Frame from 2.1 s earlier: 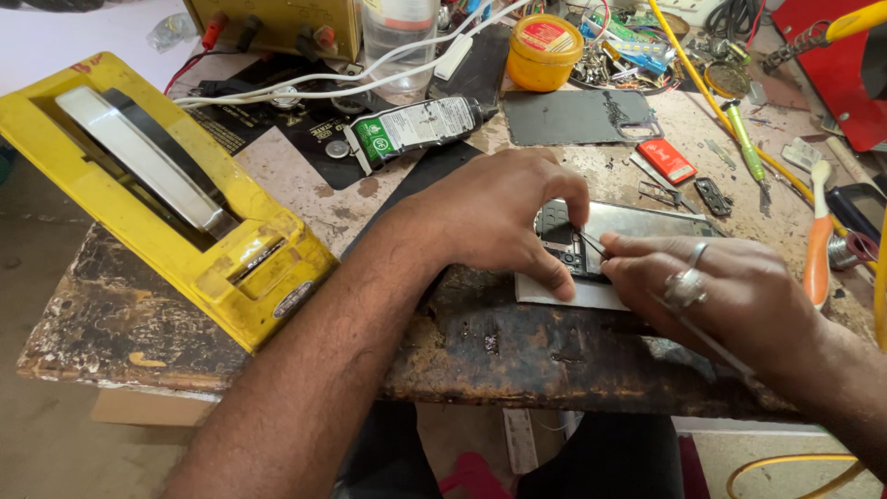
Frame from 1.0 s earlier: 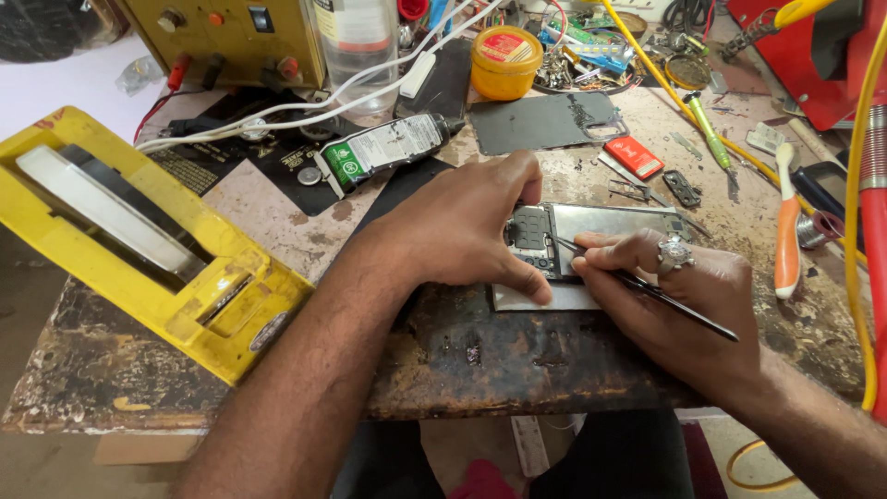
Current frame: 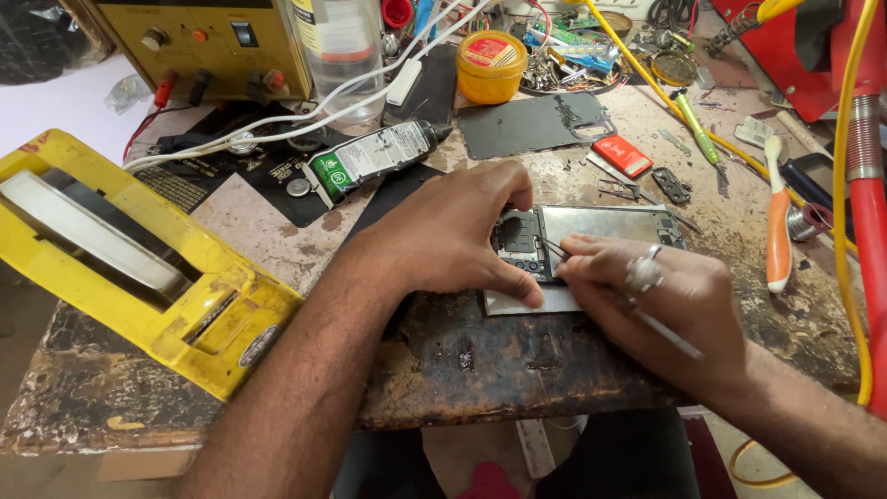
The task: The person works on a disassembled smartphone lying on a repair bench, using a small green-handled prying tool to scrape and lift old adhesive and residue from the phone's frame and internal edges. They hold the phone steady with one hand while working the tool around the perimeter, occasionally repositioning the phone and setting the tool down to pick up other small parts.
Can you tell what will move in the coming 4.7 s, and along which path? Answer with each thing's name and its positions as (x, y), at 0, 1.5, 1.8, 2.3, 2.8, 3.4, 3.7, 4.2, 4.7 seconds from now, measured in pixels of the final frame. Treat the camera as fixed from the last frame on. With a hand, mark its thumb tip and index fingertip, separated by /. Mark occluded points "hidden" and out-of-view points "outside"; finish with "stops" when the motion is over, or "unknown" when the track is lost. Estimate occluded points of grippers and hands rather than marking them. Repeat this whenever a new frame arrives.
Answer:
black metal tweezers: (624, 299) (752, 146) (798, 86) (680, 142) (658, 144) stops
green-handled precision screwdriver: (697, 133) (697, 133) (697, 133) (697, 133) (701, 117) (672, 24) (646, 48) (642, 50) (629, 97)
left hand: (537, 306)/(519, 206) (556, 172)/(554, 163) (522, 167)/(524, 163) (514, 202)/(512, 195) (497, 200)/(503, 193) (511, 211)/(475, 215) (504, 193)/(485, 200) (512, 179)/(500, 181) (506, 161)/(497, 160)
right hand: (573, 279)/(579, 271) (611, 175)/(624, 171) (675, 124)/(679, 115) (643, 189)/(658, 150) (684, 158)/(687, 129) (598, 147)/(645, 67) (601, 154)/(651, 81) (601, 151)/(648, 78) (636, 140)/(611, 68)

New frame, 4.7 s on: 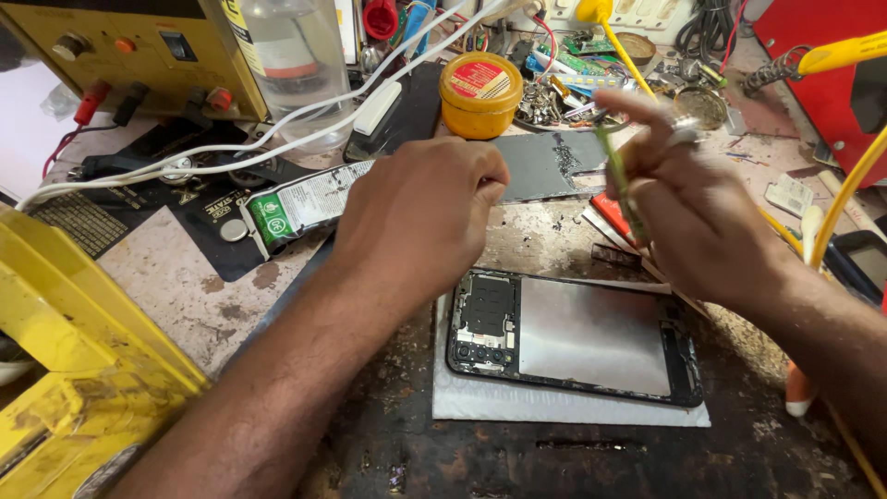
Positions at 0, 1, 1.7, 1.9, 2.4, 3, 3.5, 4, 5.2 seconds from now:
green-handled precision screwdriver: (618, 183) (600, 199) (535, 316) (531, 319) (561, 258) hidden hidden hidden hidden
opened black smartphone: (572, 335) (593, 329) (616, 323) (617, 324) (617, 318) (613, 318) stops
left hand: (500, 193)/(492, 189) (490, 388)/(475, 266) (521, 371)/(509, 250) (518, 372)/(515, 251) (526, 377)/(507, 255) (522, 381)/(513, 255) unknown
right hand: (650, 179)/(628, 96) (602, 203)/(611, 200) (591, 294)/(586, 277) (596, 297)/(579, 278) (638, 242)/(610, 222) (627, 235)/(631, 190) (624, 236)/(677, 139) (615, 258)/(681, 145) (618, 242)/(675, 160)

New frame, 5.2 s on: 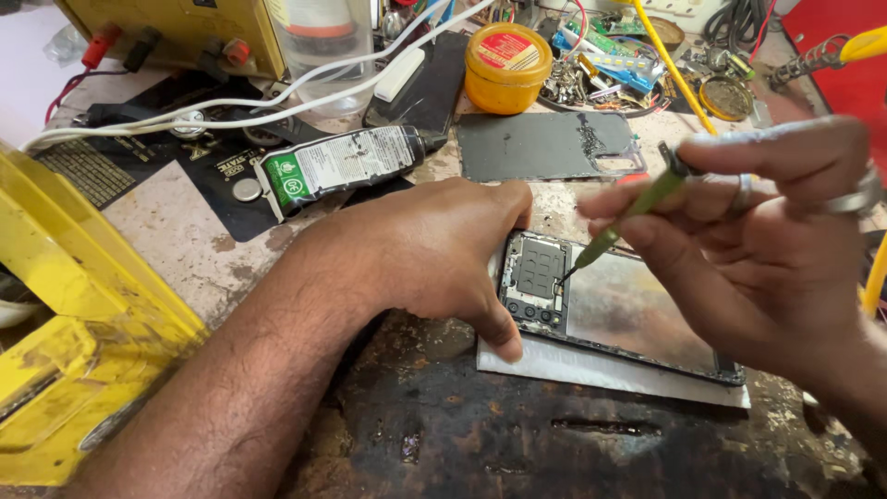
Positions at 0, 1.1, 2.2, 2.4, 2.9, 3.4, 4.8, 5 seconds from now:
green-handled precision screwdriver: (626, 219) (621, 228) (609, 228) (608, 233) (676, 137) (624, 191) (613, 302) (613, 273)
left hand: (512, 362)/(506, 238) (517, 366)/(508, 245) (508, 367)/(507, 236) (502, 365)/(505, 240) (492, 390)/(474, 257) (502, 377)/(484, 257) (524, 357)/(536, 215) (528, 359)/(532, 226)
right hand: (632, 231)/(699, 149) (626, 248)/(685, 164) (595, 259)/(657, 170) (593, 267)/(663, 174) (661, 167)/(735, 43) (589, 209)/(588, 191) (608, 330)/(577, 312) (611, 299)/(586, 264)

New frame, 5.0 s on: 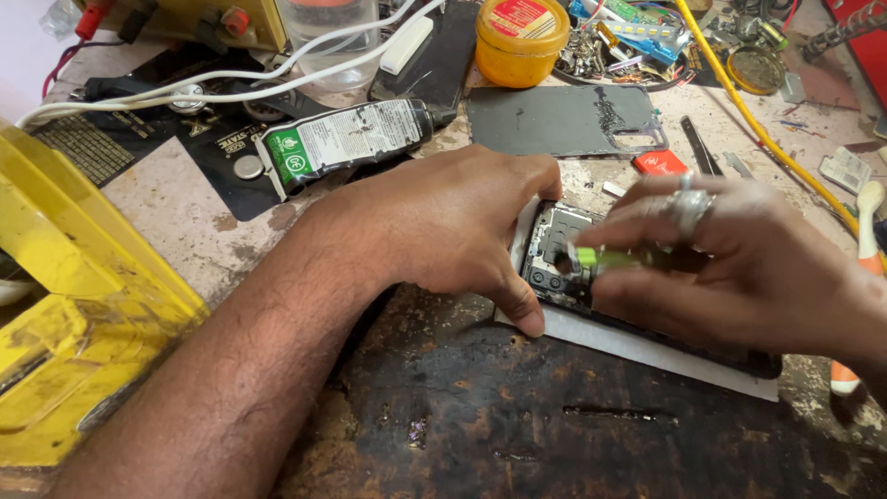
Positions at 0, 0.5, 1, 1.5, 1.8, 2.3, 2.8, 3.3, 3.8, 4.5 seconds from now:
green-handled precision screwdriver: (626, 256) (688, 214) (665, 232) (661, 232) (661, 230) (657, 234) (645, 248) (653, 247) (609, 222) (599, 195)
left hand: (537, 343)/(543, 207) (573, 275)/(537, 205) (563, 286)/(538, 196) (563, 286)/(538, 194) (565, 285)/(540, 194) (563, 285)/(537, 196) (535, 346)/(524, 220) (513, 294)/(504, 247) (506, 288)/(504, 289) (501, 283)/(494, 276)
right hand: (624, 282)/(599, 247) (662, 241)/(653, 214) (656, 261)/(713, 151) (654, 263)/(714, 153) (653, 256)/(715, 147) (653, 273)/(714, 171) (643, 271)/(711, 183) (631, 273)/(698, 171) (585, 279)/(625, 216) (591, 227)/(632, 149)

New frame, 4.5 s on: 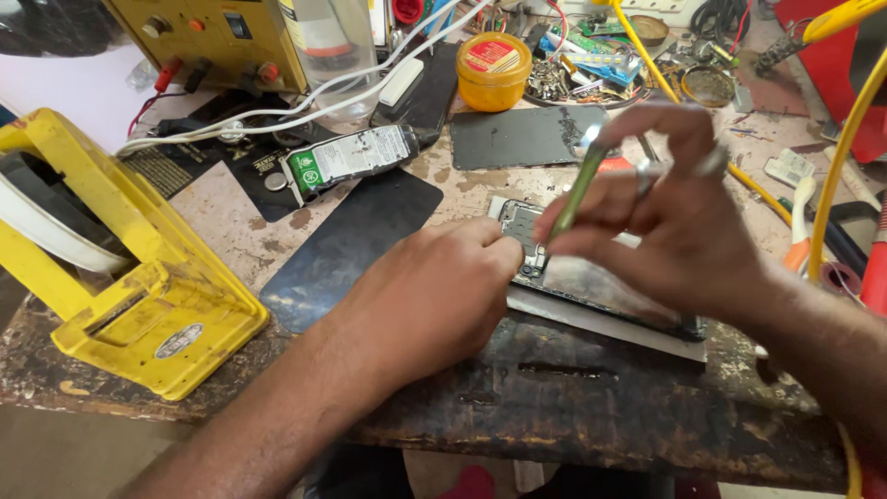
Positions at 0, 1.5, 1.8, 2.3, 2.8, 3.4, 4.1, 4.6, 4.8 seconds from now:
green-handled precision screwdriver: (574, 200) (588, 193) (608, 163) (577, 195) (585, 202) (579, 217) (586, 220) (588, 217) (604, 147)
left hand: (497, 282)/(491, 276) (506, 171)/(485, 193) (507, 185)/(500, 190) (525, 197)/(517, 197) (516, 193)/(524, 164) (489, 200)/(509, 141) (511, 186)/(504, 135) (510, 187)/(507, 141) (529, 194)/(521, 160)
right hand: (570, 228)/(597, 158) (568, 203)/(585, 194) (594, 177)/(615, 193) (561, 213)/(571, 208) (570, 222)/(567, 218) (560, 235)/(558, 230) (566, 239)/(555, 225) (573, 236)/(561, 222) (598, 182)/(579, 159)

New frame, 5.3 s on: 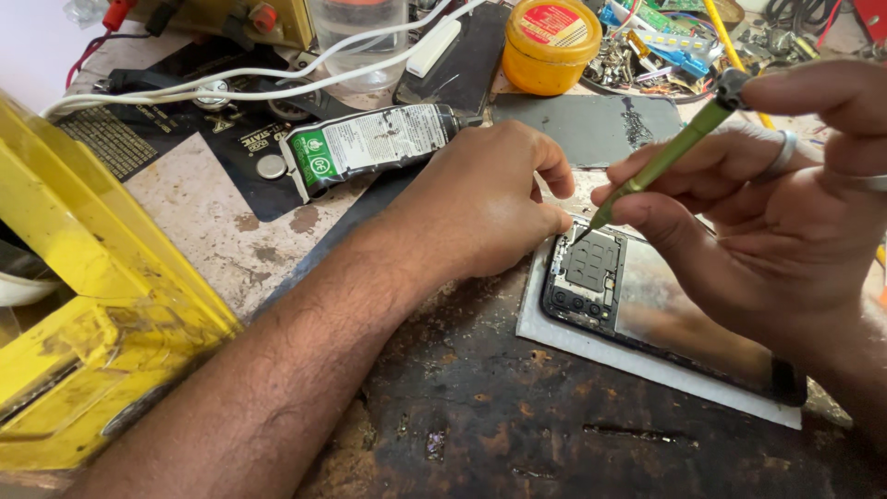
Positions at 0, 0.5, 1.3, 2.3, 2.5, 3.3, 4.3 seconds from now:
green-handled precision screwdriver: (657, 164) (644, 171) (643, 168) (647, 163) (644, 163) (637, 165) (628, 159)
left hand: (563, 222)/(556, 198) (564, 229)/(558, 199) (562, 224)/(560, 201) (562, 227)/(560, 200) (558, 229)/(560, 198) (550, 231)/(555, 214) (539, 227)/(561, 217)
right hand: (635, 203)/(732, 85) (628, 209)/(704, 110) (626, 211)/(661, 135) (629, 197)/(647, 144) (636, 197)/(687, 116) (630, 206)/(707, 102) (619, 204)/(717, 98)

